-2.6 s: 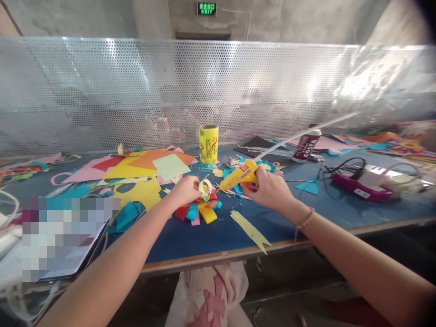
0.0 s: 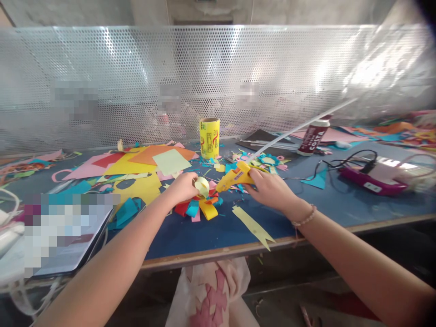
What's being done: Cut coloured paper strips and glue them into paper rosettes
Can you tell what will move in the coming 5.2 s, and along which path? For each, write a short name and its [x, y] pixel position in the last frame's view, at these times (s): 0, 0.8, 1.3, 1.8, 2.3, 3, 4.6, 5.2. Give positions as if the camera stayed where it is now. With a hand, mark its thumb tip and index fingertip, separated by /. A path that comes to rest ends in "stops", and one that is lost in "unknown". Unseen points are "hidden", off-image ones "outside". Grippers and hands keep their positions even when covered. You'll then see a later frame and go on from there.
yellow hot glue gun: [237, 176] [240, 181] [231, 185] [232, 185] [232, 187] [268, 157] hidden [310, 164]
pale green paper loop: [202, 186] [210, 184] [210, 184] [210, 184] [209, 184] [216, 188] [219, 191] [223, 196]
left hand: [198, 193]/[200, 189] [206, 191]/[207, 185] [202, 190]/[206, 185] [202, 190]/[205, 187] [202, 190]/[205, 188] [208, 191]/[212, 189] [210, 196]/[218, 193] [202, 194]/[210, 201]
right hand: [245, 183]/[247, 179] [242, 185]/[249, 179] [240, 187]/[243, 184] [243, 185]/[245, 186] [246, 186]/[247, 189] [260, 167]/[274, 161] [283, 155]/[280, 156] [231, 200]/[212, 200]

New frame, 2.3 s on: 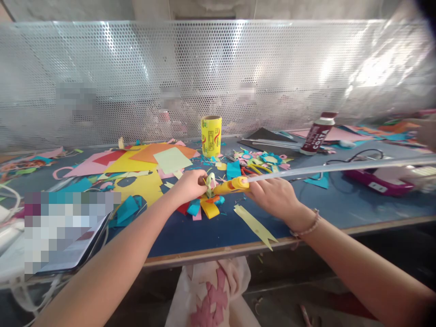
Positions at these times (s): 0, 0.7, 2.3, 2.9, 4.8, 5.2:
yellow hot glue gun: [234, 185] [271, 156] hidden [313, 163] stops
multicoloured paper rosette: [202, 204] [202, 204] [202, 204] [205, 203] [199, 177] [207, 147]
pale green paper loop: [211, 183] [218, 187] [221, 189] [225, 195] [209, 145] [230, 129]
left hand: [204, 188]/[206, 186] [210, 190]/[214, 187] [212, 194]/[220, 192] [204, 192]/[211, 199] [183, 152]/[188, 165] [191, 157]/[184, 157]
right hand: [249, 185]/[250, 187] [262, 166]/[277, 160] [286, 154]/[283, 154] [233, 199]/[213, 199] [214, 166]/[222, 174] [226, 147]/[234, 161]

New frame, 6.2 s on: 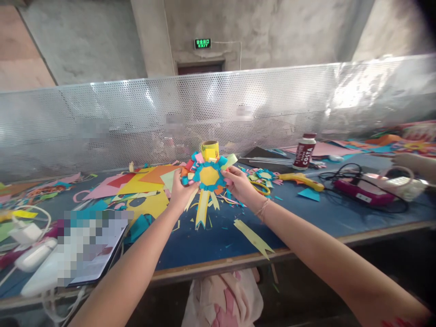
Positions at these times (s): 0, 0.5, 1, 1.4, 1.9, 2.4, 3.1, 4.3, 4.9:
multicoloured paper rosette: [209, 175] [210, 176] [208, 185] [207, 185] [204, 190] [206, 186] [212, 171] [207, 174] [205, 171]
pale green paper loop: [230, 161] [232, 162] [222, 164] [223, 165] [220, 167] [222, 166] [237, 160] [230, 159] [224, 159]
left hand: [200, 181]/[188, 170] [201, 180]/[190, 172] [188, 169]/[191, 173] [188, 169]/[189, 171] [187, 175]/[184, 177] [181, 166]/[185, 169] [208, 185]/[202, 180] [203, 182]/[191, 185] [201, 181]/[191, 182]
right hand: [221, 171]/[221, 169] [222, 171]/[222, 166] [217, 176]/[216, 171] [215, 177]/[216, 171] [214, 181]/[211, 171] [214, 177]/[215, 170] [226, 168]/[227, 159] [222, 170]/[225, 172] [221, 170]/[220, 167]

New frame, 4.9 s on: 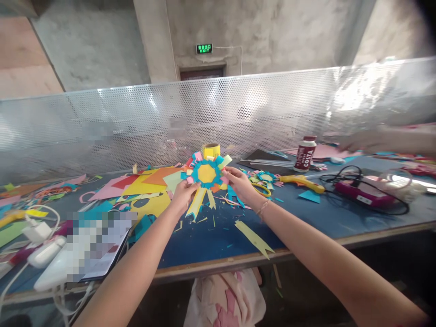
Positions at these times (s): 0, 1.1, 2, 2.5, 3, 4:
multicoloured paper rosette: [206, 174] [209, 176] [204, 187] [207, 186] [206, 187] [205, 193]
pale green paper loop: [225, 162] [225, 166] [218, 170] [219, 168] [219, 169] [214, 176]
left hand: [203, 182]/[193, 184] [191, 176]/[192, 178] [195, 184]/[189, 180] [187, 181]/[189, 178] [191, 176]/[192, 177] [187, 175]/[190, 183]
right hand: [223, 172]/[221, 170] [223, 175]/[224, 174] [217, 184]/[215, 179] [219, 183]/[218, 176] [219, 184]/[218, 177] [217, 187]/[214, 185]

